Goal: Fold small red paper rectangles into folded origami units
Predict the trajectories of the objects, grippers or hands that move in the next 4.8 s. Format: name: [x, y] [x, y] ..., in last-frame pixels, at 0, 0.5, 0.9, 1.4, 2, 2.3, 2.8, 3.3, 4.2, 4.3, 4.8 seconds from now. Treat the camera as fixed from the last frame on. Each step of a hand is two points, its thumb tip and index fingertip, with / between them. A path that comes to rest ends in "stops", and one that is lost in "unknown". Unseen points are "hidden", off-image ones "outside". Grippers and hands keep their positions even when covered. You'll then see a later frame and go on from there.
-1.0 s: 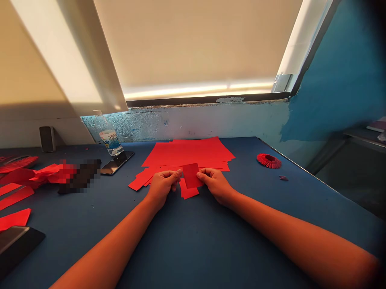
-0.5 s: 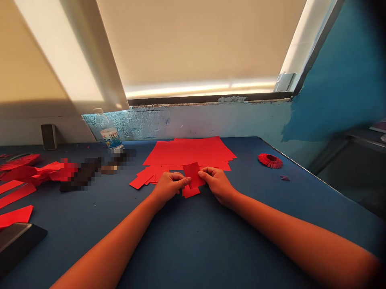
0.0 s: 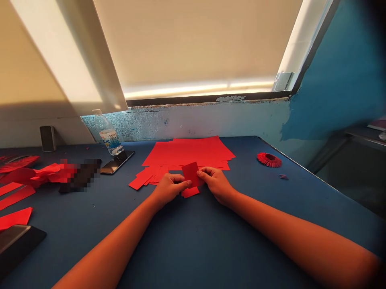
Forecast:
small red paper rectangle: [191, 174] [195, 170] [192, 172] [194, 174] [188, 172] [190, 174] [191, 174] [190, 173] [185, 172] [180, 170] [184, 181]
left hand: [193, 182]/[189, 191] [188, 176]/[188, 185] [192, 181]/[190, 191] [189, 177]/[185, 164] [190, 177]/[187, 174] [191, 177]/[186, 180] [193, 182]/[191, 174] [192, 181]/[184, 170] [186, 181]/[181, 167] [182, 178]/[177, 166] [184, 191]/[187, 177]
right hand: [198, 172]/[196, 177] [202, 168]/[201, 173] [199, 170]/[199, 176] [198, 174]/[198, 178] [193, 181]/[196, 164] [193, 181]/[196, 164] [194, 182]/[197, 163] [194, 181]/[197, 162] [195, 179]/[200, 166] [199, 174]/[204, 164] [193, 184]/[192, 169]

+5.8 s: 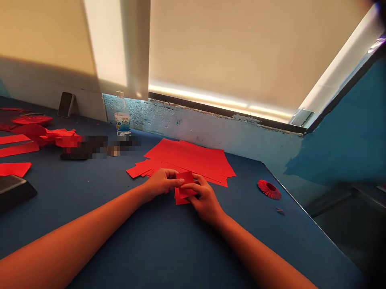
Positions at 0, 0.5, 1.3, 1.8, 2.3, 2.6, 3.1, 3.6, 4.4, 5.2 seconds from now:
left hand: [184, 181]/[180, 186] [185, 181]/[189, 184] [184, 176]/[186, 179] [184, 185]/[186, 183] [182, 174]/[181, 167] [183, 177]/[186, 173] [186, 182]/[187, 177] [189, 183]/[190, 180] [188, 184]/[190, 186] [187, 180]/[188, 180]
right hand: [189, 196]/[181, 189] [188, 187]/[187, 188] [188, 187]/[192, 189] [191, 187]/[193, 186] [194, 181]/[202, 169] [192, 184]/[194, 178] [194, 182]/[192, 177] [193, 183]/[191, 181] [194, 184]/[190, 184] [194, 183]/[192, 185]

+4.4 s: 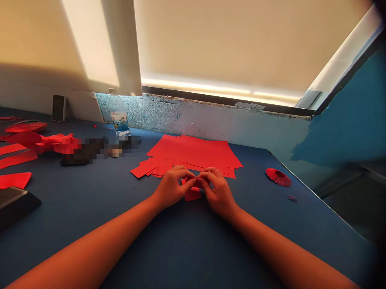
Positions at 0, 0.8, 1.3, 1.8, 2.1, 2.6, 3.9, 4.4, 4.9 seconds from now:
small red paper rectangle: [195, 182] [194, 184] [192, 183] [195, 177] [198, 175] [193, 170] [195, 179] [194, 190] [187, 178]
left hand: [196, 180]/[197, 182] [194, 177]/[195, 176] [189, 173]/[189, 177] [191, 170]/[192, 171] [189, 168]/[189, 167] [188, 173]/[186, 159] [190, 178]/[193, 176] [197, 183]/[195, 185] [187, 169]/[186, 173]
right hand: [202, 179]/[198, 180] [202, 178]/[199, 180] [207, 173]/[205, 178] [201, 178]/[198, 177] [204, 177]/[204, 171] [201, 177]/[206, 161] [212, 169]/[203, 169] [199, 184]/[198, 189] [212, 171]/[211, 177]

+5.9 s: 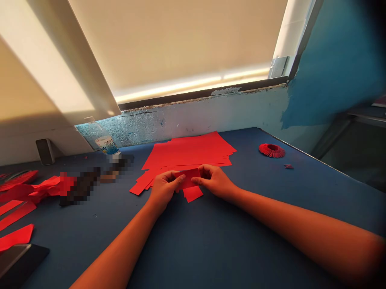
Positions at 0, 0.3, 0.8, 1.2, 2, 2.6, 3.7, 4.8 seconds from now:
small red paper rectangle: [189, 177] [192, 174] [189, 174] [192, 179] [192, 183] [196, 190] [198, 180] [190, 181]
left hand: [187, 176]/[185, 179] [181, 170]/[180, 167] [183, 175]/[178, 164] [185, 176]/[187, 173] [188, 179]/[186, 172] [192, 185]/[192, 188] [180, 175]/[180, 180] [188, 179]/[190, 173]
right hand: [194, 179]/[196, 178] [200, 175]/[199, 170] [195, 177]/[196, 159] [197, 177]/[190, 172] [203, 175]/[195, 163] [195, 183]/[195, 188] [199, 170]/[203, 175] [192, 181]/[189, 175]

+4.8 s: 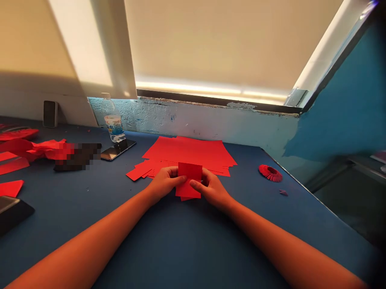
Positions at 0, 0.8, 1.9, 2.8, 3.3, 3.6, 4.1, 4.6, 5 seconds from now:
small red paper rectangle: [189, 180] [191, 196] [191, 191] [189, 195] stops
left hand: [189, 177]/[191, 172] [190, 185]/[191, 173] [190, 179]/[190, 184] [190, 182]/[189, 187] [188, 180]/[189, 187] [187, 180]/[186, 188] [190, 182]/[190, 187] stops
right hand: [192, 181]/[190, 174] [193, 184]/[190, 175] [193, 179]/[190, 183] [195, 182]/[193, 189] stops

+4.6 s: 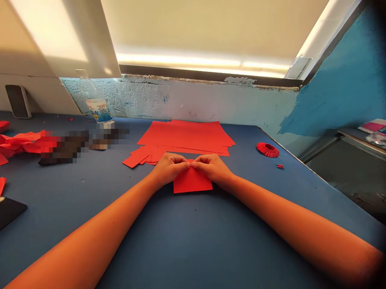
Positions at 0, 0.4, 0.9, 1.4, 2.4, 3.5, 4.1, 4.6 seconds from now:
small red paper rectangle: [192, 178] [192, 177] [192, 176] [192, 174] [192, 170] [174, 150] [186, 160] [189, 163]
small red paper half-piece: hidden hidden hidden hidden hidden [203, 156] [195, 158] [195, 159]
left hand: [190, 164]/[192, 169] [189, 163]/[191, 168] [189, 161]/[191, 166] [191, 163]/[191, 168] [190, 160]/[189, 164] [179, 147]/[177, 157] [192, 162]/[191, 162] [190, 163]/[192, 161]
right hand: [194, 165]/[193, 170] [194, 163]/[192, 168] [194, 162]/[192, 165] [194, 162]/[194, 155] [195, 159]/[199, 148] [201, 152]/[206, 144] [199, 152]/[196, 160] [197, 161]/[195, 160]

